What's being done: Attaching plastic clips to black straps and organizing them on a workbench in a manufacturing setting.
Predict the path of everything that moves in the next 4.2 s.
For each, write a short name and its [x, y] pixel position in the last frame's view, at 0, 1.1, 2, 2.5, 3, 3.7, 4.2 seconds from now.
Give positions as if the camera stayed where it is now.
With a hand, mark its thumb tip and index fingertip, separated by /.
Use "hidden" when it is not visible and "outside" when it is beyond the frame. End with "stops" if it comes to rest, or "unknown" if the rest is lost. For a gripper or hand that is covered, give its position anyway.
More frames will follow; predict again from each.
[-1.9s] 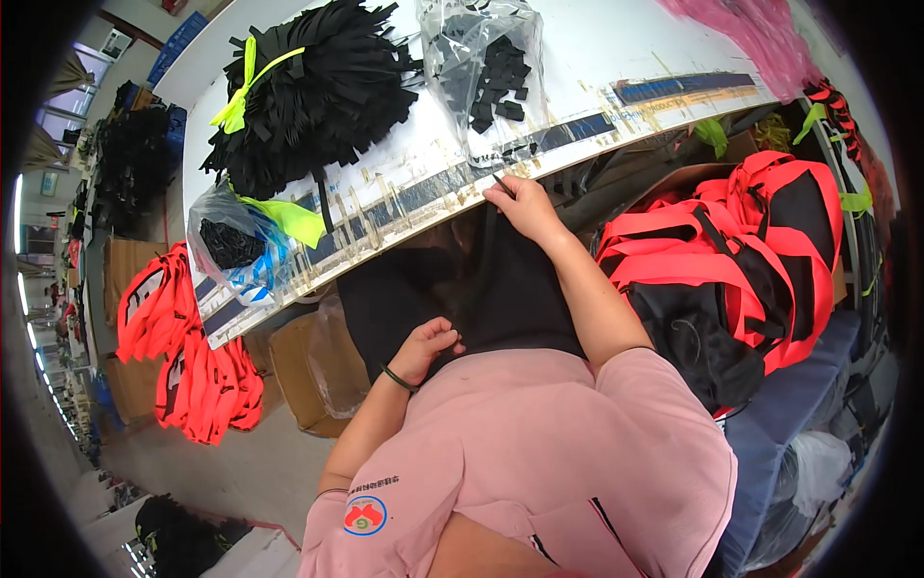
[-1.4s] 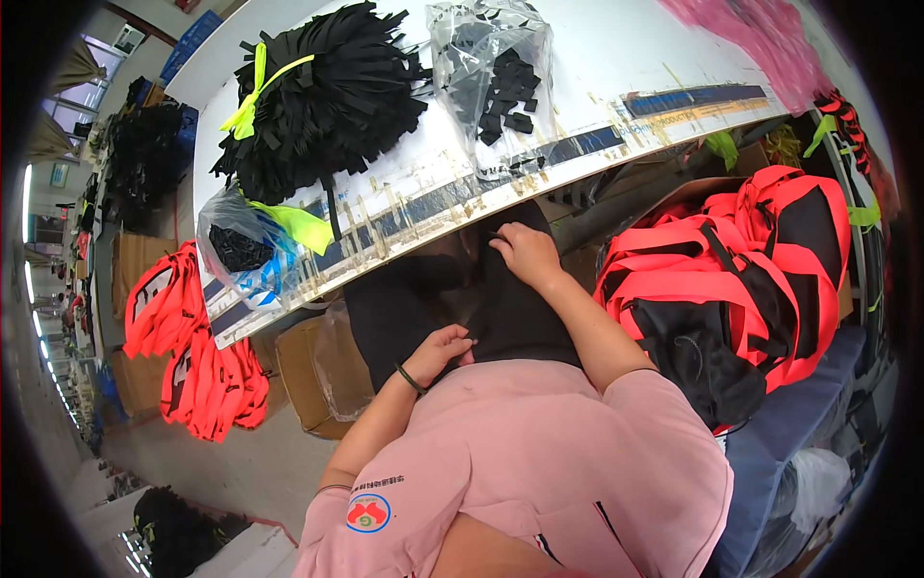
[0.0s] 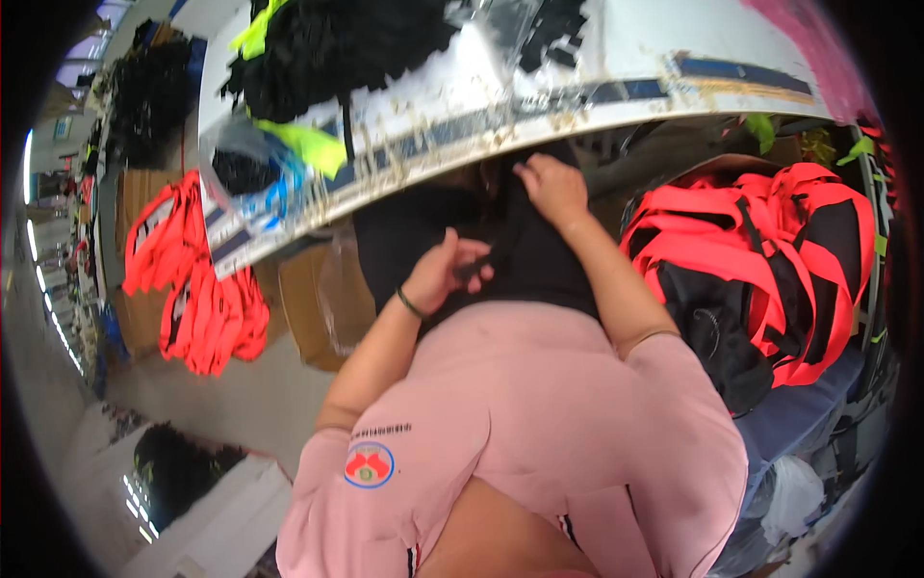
black webbing strap: [498, 238] [491, 224] [438, 240] [455, 246] [462, 258] [451, 259] [452, 276]
thin black hand tool: hidden [541, 161] [505, 188] [481, 207] [481, 220] [468, 220] [462, 251]
left hand: [448, 231]/[485, 253] [443, 267]/[451, 254] [389, 238]/[413, 234] [440, 249]/[440, 249] [453, 261]/[452, 261] [445, 273]/[441, 269] [439, 279]/[434, 274]
right hand: [520, 170]/[535, 175] [532, 161]/[550, 172] [541, 158]/[549, 154] [469, 220]/[467, 223] [469, 246]/[468, 241] [460, 242]/[453, 241] [456, 272]/[458, 275]

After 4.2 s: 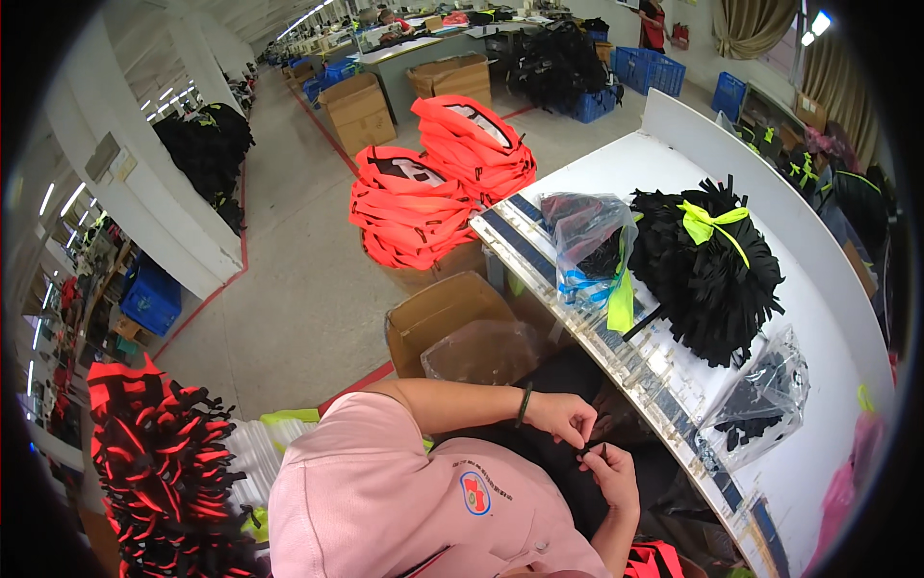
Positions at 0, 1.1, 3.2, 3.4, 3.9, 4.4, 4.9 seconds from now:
black webbing strap: [583, 455] [561, 457] [537, 439] [546, 428] [559, 418] stops
thin black hand tool: [603, 454] [582, 457] [602, 441] [642, 452] [709, 438] hidden hidden
left hand: [580, 448]/[579, 442] [558, 451]/[551, 450] [530, 450]/[528, 445] [540, 436]/[536, 432] [550, 421]/[545, 414] stops
right hand: [587, 457]/[583, 458] [567, 463]/[568, 465] [590, 444]/[595, 441] [634, 447]/[634, 448] [707, 441]/[721, 433] [707, 441]/[706, 443] [704, 437]/[714, 435]

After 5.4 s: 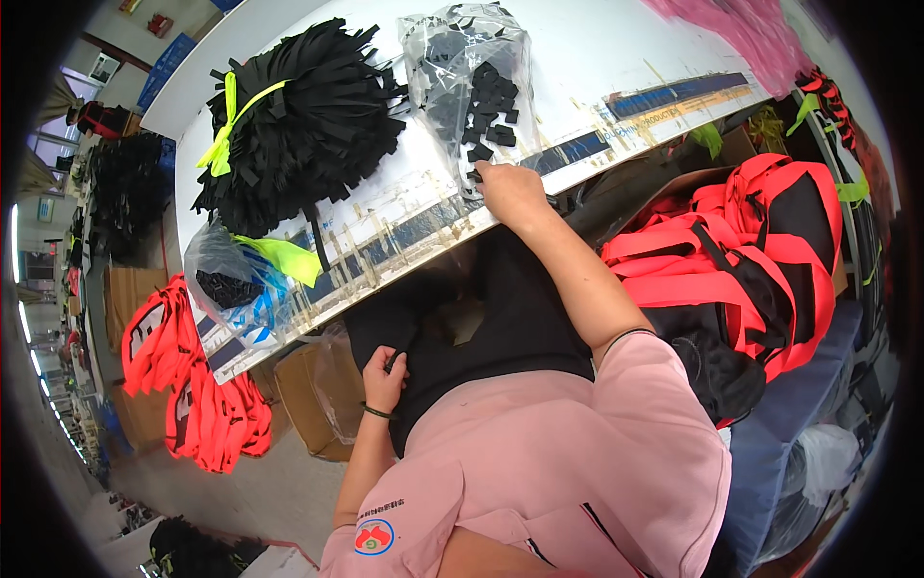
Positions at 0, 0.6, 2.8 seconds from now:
right hand: [481, 185]/[488, 176] [483, 155]/[495, 153] [479, 170]/[476, 170]

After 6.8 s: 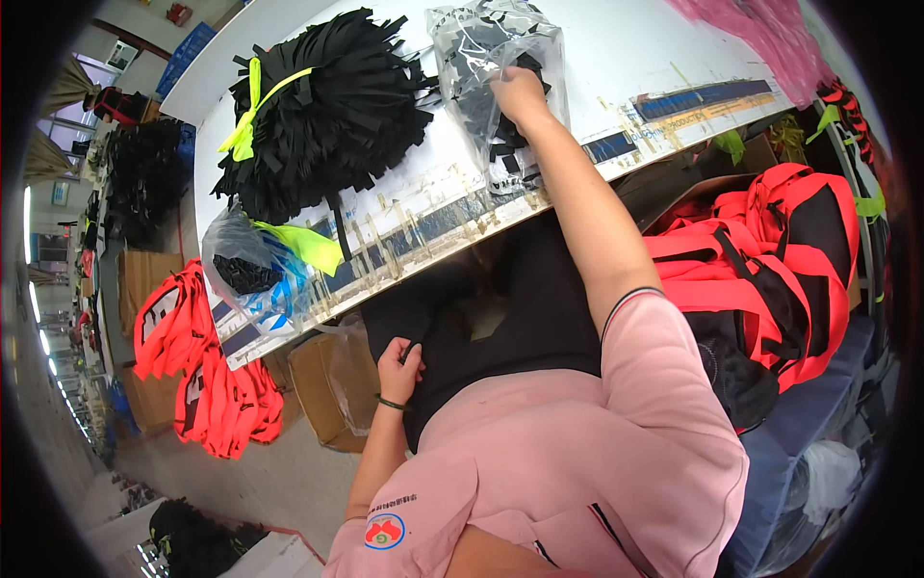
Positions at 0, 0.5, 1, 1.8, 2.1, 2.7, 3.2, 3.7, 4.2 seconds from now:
thin black hand tool: hidden [533, 182] [514, 189] [487, 244] [477, 251] [472, 256] [472, 257] [516, 211] [484, 249]
small black loop clip: hidden [492, 160] [473, 180] [495, 192] [476, 203] [462, 228] [460, 232] [510, 171] [502, 167]
right hand: [499, 83]/[497, 79] [500, 161]/[499, 154] [482, 177]/[482, 170] [493, 194]/[487, 185] [474, 206]/[468, 196] [460, 234]/[454, 223] [457, 231]/[453, 227] [514, 175]/[507, 165] [465, 246]/[453, 243]

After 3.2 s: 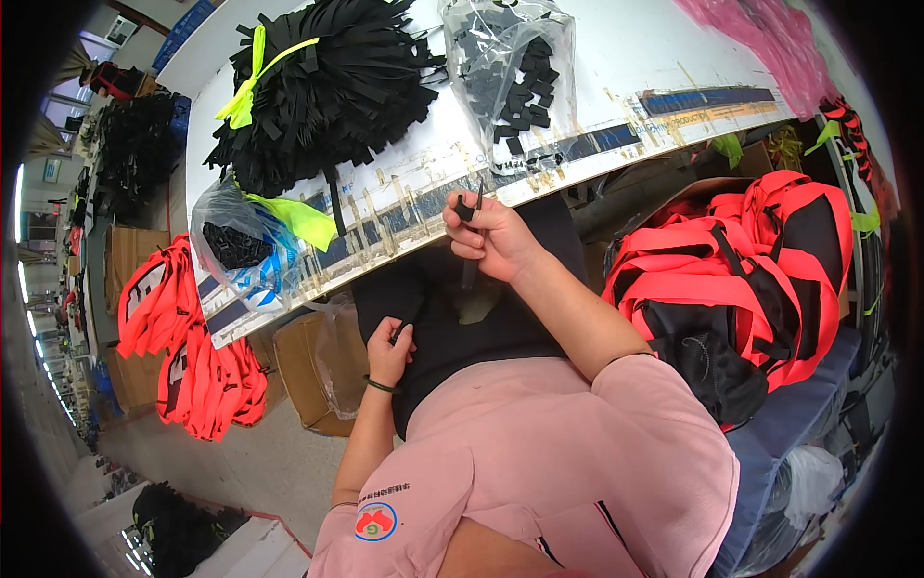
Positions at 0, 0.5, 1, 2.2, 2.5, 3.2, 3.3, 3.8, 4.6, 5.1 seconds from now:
black webbing strap: [408, 321] [409, 321] [404, 310] [347, 333] [372, 327] [412, 309] [414, 310] [330, 341] [349, 358] [361, 363]
thin black hand tool: [474, 236] [519, 194] [485, 230] [442, 300] hidden hidden hidden hidden hidden hidden
small black loop clip: [463, 210] [515, 153] [509, 147] stops
right hand: [461, 209]/[457, 204] [520, 157]/[513, 148] [466, 225]/[454, 221] [434, 340]/[424, 329] [444, 334]/[435, 325] [464, 291]/[470, 289] [468, 289]/[472, 288] [485, 266]/[479, 264] [455, 287]/[453, 276] [402, 239]/[407, 234]

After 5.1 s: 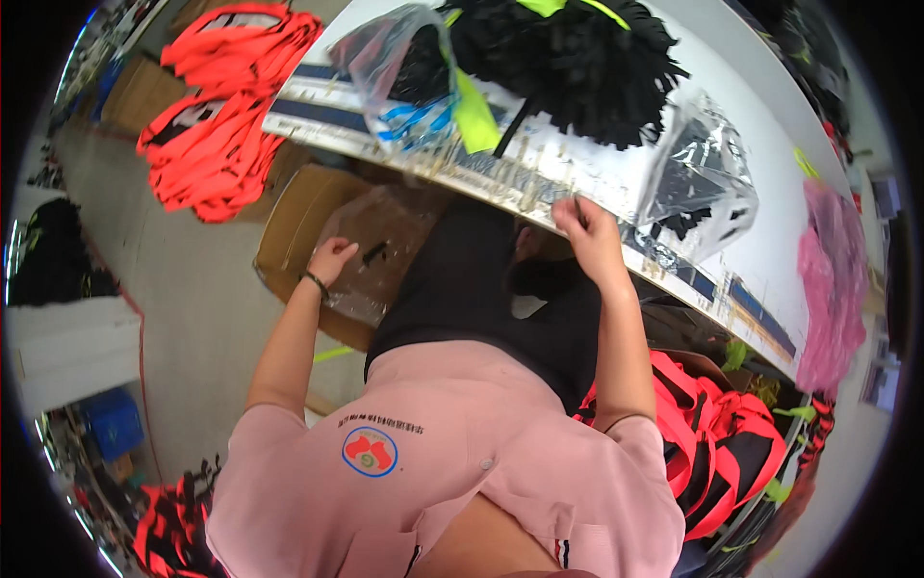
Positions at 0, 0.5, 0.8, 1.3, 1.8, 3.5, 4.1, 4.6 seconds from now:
thin black hand tool: hidden hidden [537, 232] [558, 235] [622, 242] [560, 255] [555, 266] [559, 270]
black webbing strap: hidden [572, 50] [558, 138] [533, 184] [592, 234] [525, 237] [522, 262] [523, 264]
left hand: [351, 244]/[347, 244] [470, 226]/[475, 227] [510, 224]/[522, 215] [492, 277]/[493, 271] [436, 268]/[439, 264] [505, 209]/[509, 207] [520, 246]/[527, 230] [523, 247]/[526, 238]
right hand: [559, 213]/[561, 212] [572, 78]/[577, 70] [526, 231]/[525, 220] [538, 229]/[527, 219] [608, 217]/[596, 215] [536, 244]/[531, 248] [529, 260]/[531, 270] [534, 262]/[535, 270]

